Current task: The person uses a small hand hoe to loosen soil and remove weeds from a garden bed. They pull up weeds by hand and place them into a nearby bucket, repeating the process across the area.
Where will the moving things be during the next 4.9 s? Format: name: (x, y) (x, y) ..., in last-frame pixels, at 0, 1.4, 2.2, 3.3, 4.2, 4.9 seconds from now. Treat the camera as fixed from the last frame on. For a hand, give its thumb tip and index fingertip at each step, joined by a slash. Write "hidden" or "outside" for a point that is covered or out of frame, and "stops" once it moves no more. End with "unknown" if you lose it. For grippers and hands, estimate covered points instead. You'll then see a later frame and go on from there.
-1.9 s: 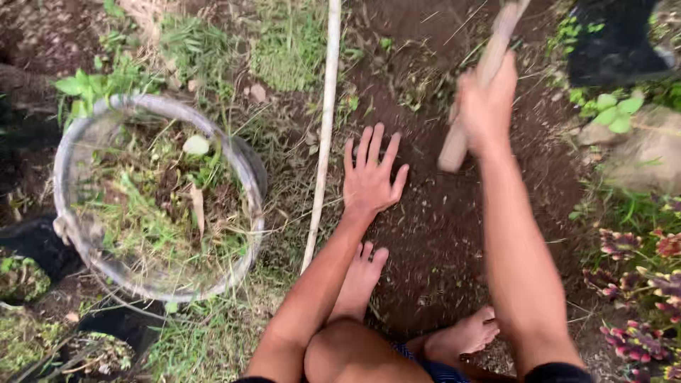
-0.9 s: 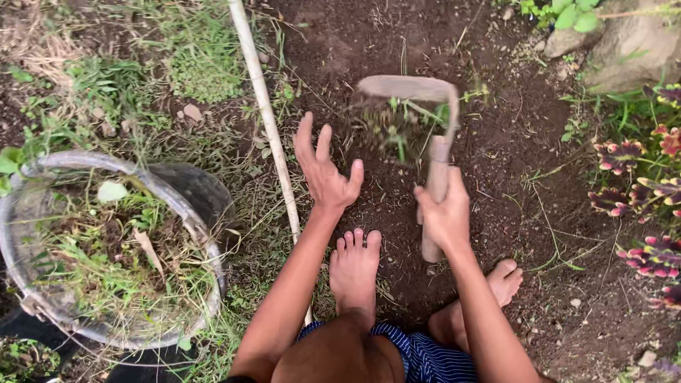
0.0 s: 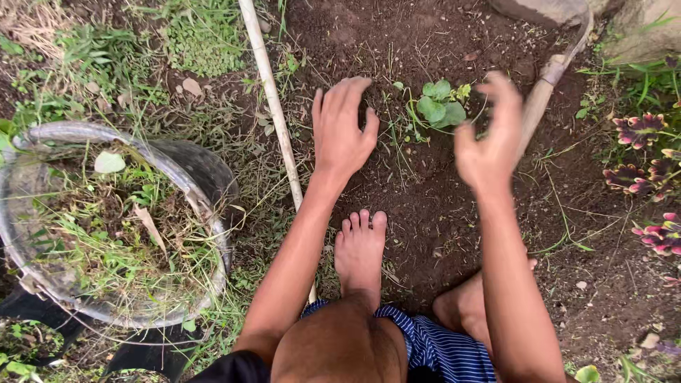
small bunch of weed scraps: hidden hidden (433, 124) (378, 149) (322, 88) (360, 170)
left hand: (366, 107)/(363, 74) (340, 187)/(319, 163) (353, 169)/(352, 151) (365, 164)/(370, 154) (341, 98)/(329, 98) (341, 158)/(353, 191)
right hand: (465, 122)/(494, 71) (295, 165)/(267, 152) (456, 120)/(449, 113) (394, 149)/(397, 132) (399, 154)/(421, 113) (405, 111)/(403, 100)

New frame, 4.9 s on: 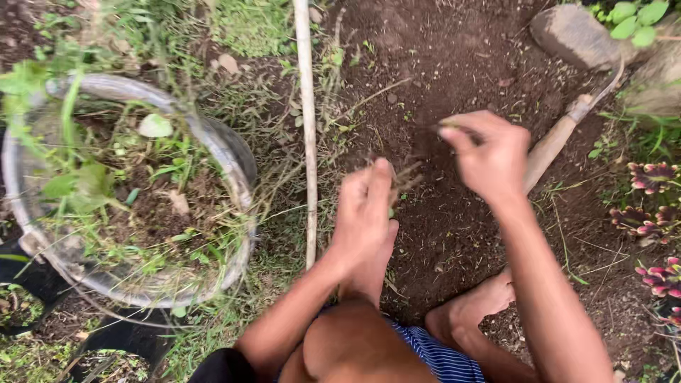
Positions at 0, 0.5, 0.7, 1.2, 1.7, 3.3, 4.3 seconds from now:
small hand hoe with wooden handle: (575, 113) (575, 113) (575, 113) (527, 180) (525, 267) (544, 262) (545, 276)
long pale weed stalk: hidden outside outside hidden hidden (549, 135) (201, 197)
left hand: (379, 164)/(384, 199) outside outside (655, 84)/(658, 64) unknown
right hand: (443, 128)/(442, 117) (476, 186)/(461, 168) (547, 153)/(587, 135) (480, 203)/(496, 198) (488, 275)/(488, 280) (498, 273)/(501, 276) (541, 180)/(568, 186)

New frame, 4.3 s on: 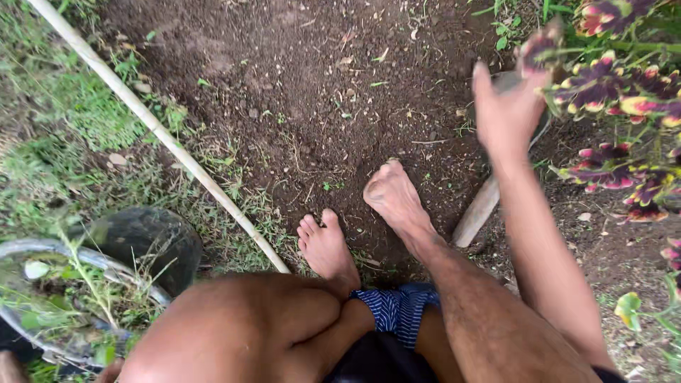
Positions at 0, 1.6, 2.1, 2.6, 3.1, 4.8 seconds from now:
small hand hoe with wooden handle: (500, 179) (500, 179) (500, 179) (500, 179) hidden (415, 46)
thin grass blades: hidden (431, 90) (291, 99) (206, 143) (83, 302) hidden
left hand: (122, 286)/(94, 254) (259, 188)/(293, 185) (314, 198)/(286, 141) (221, 225)/(233, 241) (81, 311)/(40, 308) outside
right hand: (480, 67)/(521, 55) outside (279, 140)/(281, 152) (471, 144)/(514, 109) unknown

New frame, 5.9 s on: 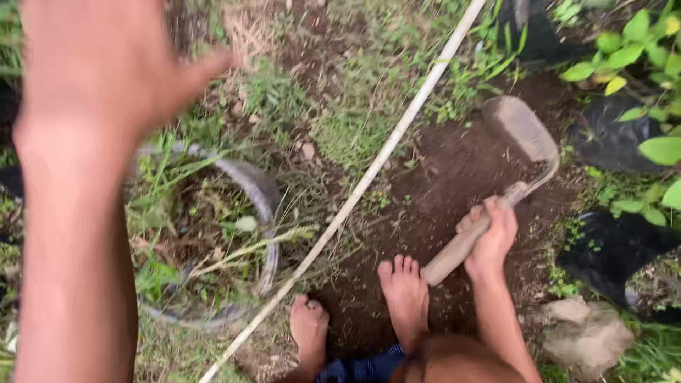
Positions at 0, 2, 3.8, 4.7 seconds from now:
small hand hoe with wooden handle: (511, 198) (564, 176) (490, 73) (459, 98)
white garden hose: (372, 172) (372, 172) (370, 194) hidden
right hand: (493, 204)/(490, 202) (551, 166)/(535, 168) (489, 6)/outside (470, 20)/(481, 4)

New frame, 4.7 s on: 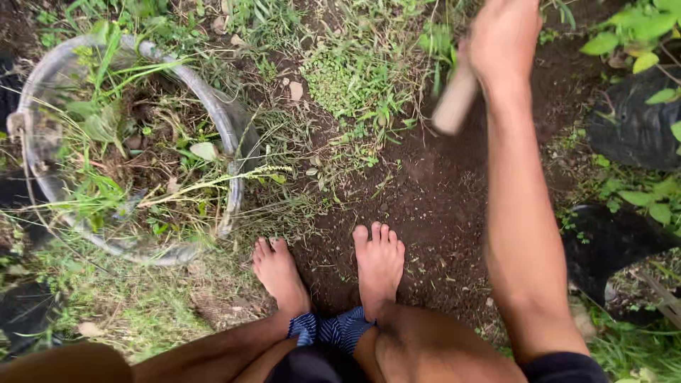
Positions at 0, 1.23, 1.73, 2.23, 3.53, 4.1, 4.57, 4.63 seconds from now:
small hand hoe with wooden handle: (476, 62) (465, 111) (465, 111) (465, 111) outside outside (471, 15) outside

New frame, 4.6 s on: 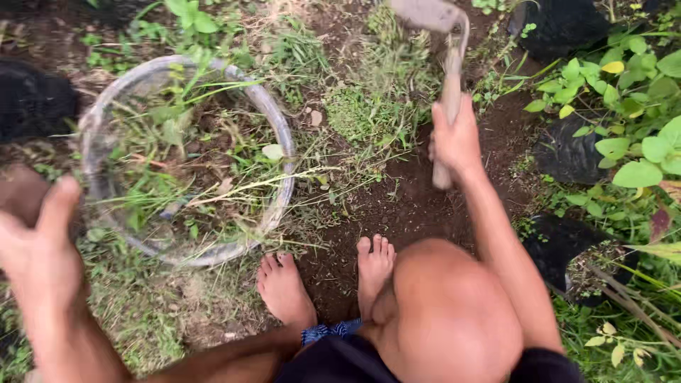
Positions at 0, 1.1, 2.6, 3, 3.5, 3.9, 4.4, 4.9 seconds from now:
small hand hoe with wooden handle: (452, 66) (432, 97) (399, 170) (403, 206) (404, 204) (443, 160) (510, 86) (479, 154)
gray plastic bucket: (188, 160) (187, 167) (158, 128) (161, 132) (155, 124) (154, 120) (162, 122) (153, 115)
left hand: (78, 179)/(29, 155) (125, 222)/(109, 195) (116, 195)/(127, 169) (111, 193)/(126, 167) (115, 202)/(125, 174) (107, 197)/(120, 174) (111, 204)/(120, 176) (104, 207)/(111, 186)
right hand: (438, 95)/(447, 93) (418, 131)/(425, 136) (390, 198)/(407, 192) (393, 219)/(408, 212) (401, 243)/(414, 230) unknown

